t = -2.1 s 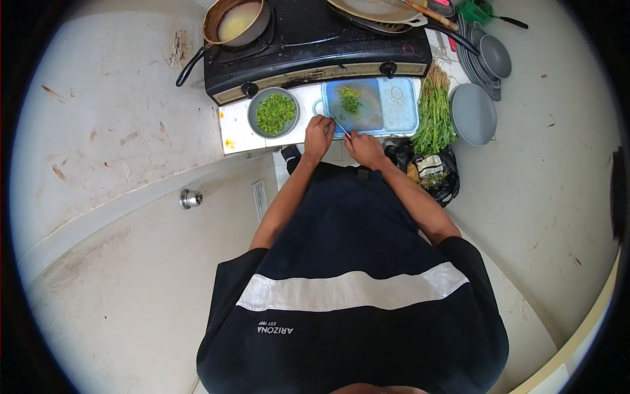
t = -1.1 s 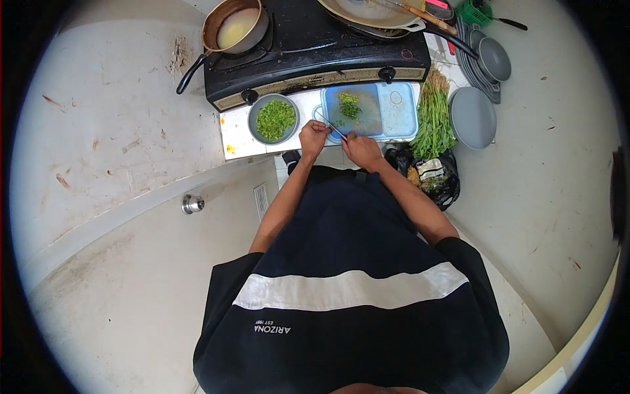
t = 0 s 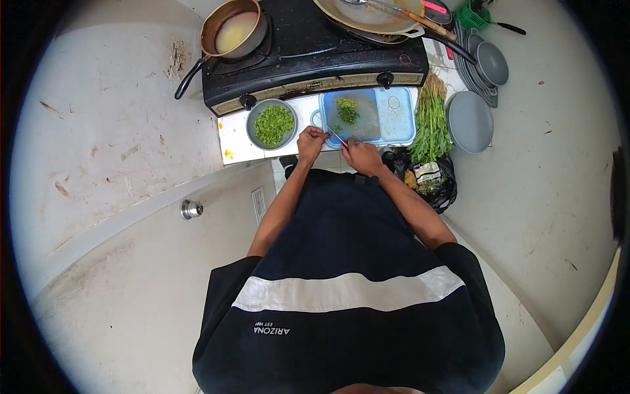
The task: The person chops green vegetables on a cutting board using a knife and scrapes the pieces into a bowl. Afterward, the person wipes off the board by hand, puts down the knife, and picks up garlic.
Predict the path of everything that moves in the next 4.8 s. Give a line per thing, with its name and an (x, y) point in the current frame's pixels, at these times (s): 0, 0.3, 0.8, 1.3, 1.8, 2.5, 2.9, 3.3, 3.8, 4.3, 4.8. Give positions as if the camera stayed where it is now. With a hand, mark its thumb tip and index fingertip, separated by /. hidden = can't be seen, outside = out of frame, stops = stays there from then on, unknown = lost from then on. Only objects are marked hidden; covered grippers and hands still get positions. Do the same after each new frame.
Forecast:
red-handled kitchen knife: (338, 137) (332, 133) (333, 136) (347, 124) (348, 125) (355, 128) (356, 135) (414, 125) (400, 117) (411, 117) (404, 108)
blue plastic cutting board: (367, 116) (367, 116) (367, 116) (367, 116) (367, 116) (367, 116) (367, 116) (368, 117) (368, 119) (371, 127) (347, 138)
small pile of chopped greens: (346, 110) (346, 110) (346, 110) (346, 110) (346, 110) (346, 110) (346, 110) (346, 111) (344, 112) (348, 123) (320, 136)
thin rubber band: (394, 102) (394, 102) (394, 102) (394, 102) (394, 102) (394, 102) (394, 102) (395, 102) (393, 103) (398, 111) (375, 116)
left hand: (330, 131)/(322, 131) (328, 131)/(321, 130) (328, 131)/(321, 132) (328, 130)/(325, 117) (342, 128)/(346, 111) (325, 130)/(325, 102) (322, 138)/(326, 116) (337, 130)/(328, 109) (334, 113)/(308, 113) (314, 126)/(316, 131) (275, 146)/(284, 140)
right hand: (343, 145)/(353, 145) (339, 143)/(350, 143) (341, 146)/(351, 145) (355, 135)/(365, 134) (360, 135)/(367, 132) (362, 143)/(369, 142) (360, 150)/(367, 153) (416, 133)/(422, 128) (412, 126)/(417, 119) (422, 131)/(424, 124) (409, 121)/(416, 119)

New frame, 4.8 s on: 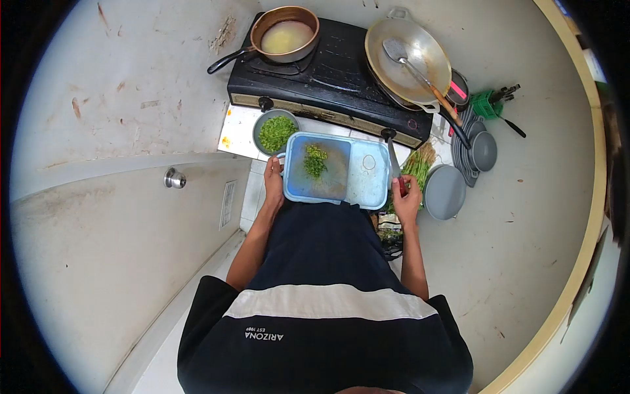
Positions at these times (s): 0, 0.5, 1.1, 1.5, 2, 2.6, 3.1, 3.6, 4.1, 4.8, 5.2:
red-handled kitchen knife: (396, 165) (316, 140) (295, 148) (287, 131) (286, 166) (288, 148) (285, 145) (297, 139) (311, 140) (301, 138) (300, 133)
blue plastic cutting board: (337, 171) (315, 164) (316, 165) (317, 163) (312, 163) (313, 167) (309, 165) (309, 170) (303, 172) stops
small pile of chopped greens: (315, 161) (292, 154) (290, 150) (291, 151) (283, 151) (277, 141) hidden hidden hidden hidden hidden
thin rubber band: (368, 163) (362, 159) (355, 155) (351, 152) hidden hidden hidden hidden (335, 163) (338, 168) (339, 171)
left hand: (276, 155)/(284, 152) (252, 150)/(263, 148) (254, 150)/(265, 149) (254, 150)/(264, 148) (251, 151)/(262, 149) (251, 153)/(263, 152) (247, 153)/(257, 153) stops
right hand: (396, 178)/(401, 178) (324, 149)/(330, 144) (300, 152)/(305, 147) (291, 135)/(295, 128) (307, 171)/(296, 162) (304, 151)/(293, 144) (297, 147)/(290, 138) (307, 141)/(302, 132) (321, 142)/(318, 134) (314, 136)/(308, 130) (311, 134)/(307, 128)

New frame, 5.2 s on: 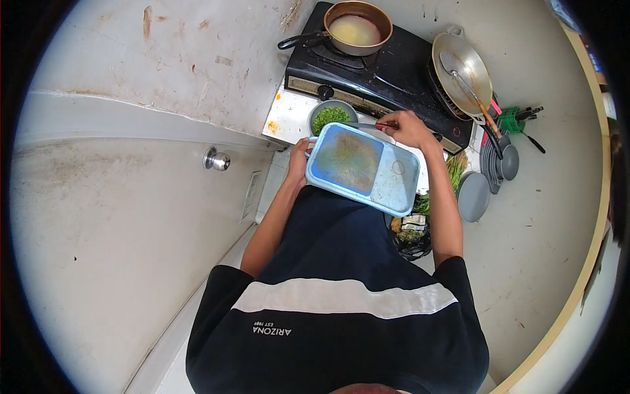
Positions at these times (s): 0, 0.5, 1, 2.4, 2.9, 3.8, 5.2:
red-handled kitchen knife: (374, 126) (368, 124) (367, 124) (369, 121) (365, 111) (360, 134) (443, 166)
blue plastic cutting board: (362, 168) (361, 170) (364, 171) (367, 176) (366, 171) (366, 160) (393, 158)
thin rubber band: (398, 167) (396, 171) (397, 172) (401, 182) (401, 170) hidden (427, 156)
left hand: (306, 137)/(317, 139) (306, 138)/(316, 140) (309, 138)/(320, 141) (321, 137)/(330, 140) (315, 136)/(325, 139) (316, 131)/(325, 133) (374, 142)/(358, 139)
right hand: (386, 128)/(381, 122) (380, 127)/(373, 121) (384, 121)/(374, 116) (385, 119)/(377, 113) (383, 112)/(375, 107) (376, 143)/(370, 135) (437, 175)/(442, 174)

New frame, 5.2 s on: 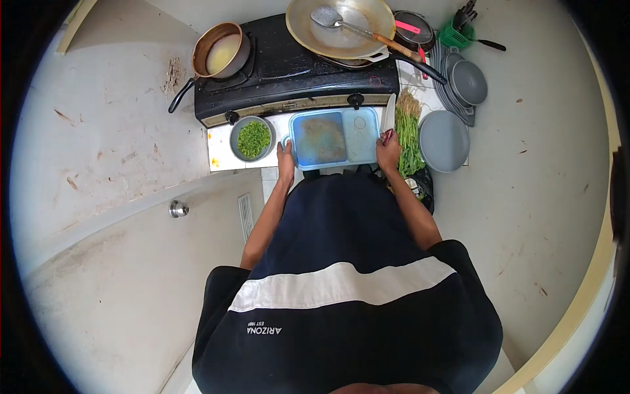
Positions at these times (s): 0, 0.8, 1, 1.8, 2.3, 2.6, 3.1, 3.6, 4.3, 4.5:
red-handled kitchen knife: (389, 122) (363, 131) (331, 136) (303, 119) (311, 118) stops
thin rubber band: (359, 122) (356, 120) (355, 120) (355, 120) (355, 120) (355, 120) (357, 119) (354, 127) (377, 87) (377, 83)
left hand: (288, 138)/(282, 140) (294, 138)/(288, 133) (302, 141)/(298, 130) (302, 138)/(296, 119) (302, 147)/(301, 127) (323, 141)/(327, 130) (348, 137)/(350, 129) (353, 130)/(356, 121) (371, 85)/(368, 80) (373, 80)/(365, 74)
right hand: (380, 137)/(386, 133) (368, 143)/(372, 139) (344, 145)/(346, 140) (318, 121)/(314, 112) (340, 145)/(340, 134) (363, 147)/(363, 139) (362, 126)/(361, 121) (358, 129)/(358, 127) (386, 84)/(386, 84) (387, 77)/(387, 78)

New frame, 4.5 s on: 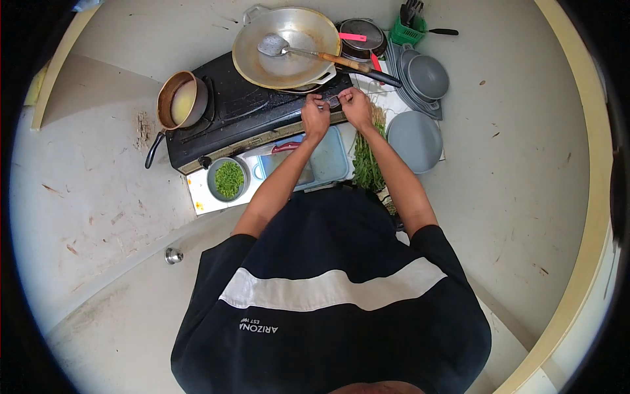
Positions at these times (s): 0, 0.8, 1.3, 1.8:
left hand: (328, 100)/(320, 95) (313, 107)/(311, 107) (308, 150)/(312, 148) (305, 155)/(309, 157)
right hand: (341, 94)/(342, 94) (350, 102)/(350, 101) (357, 157)/(355, 156) (348, 171)/(345, 168)

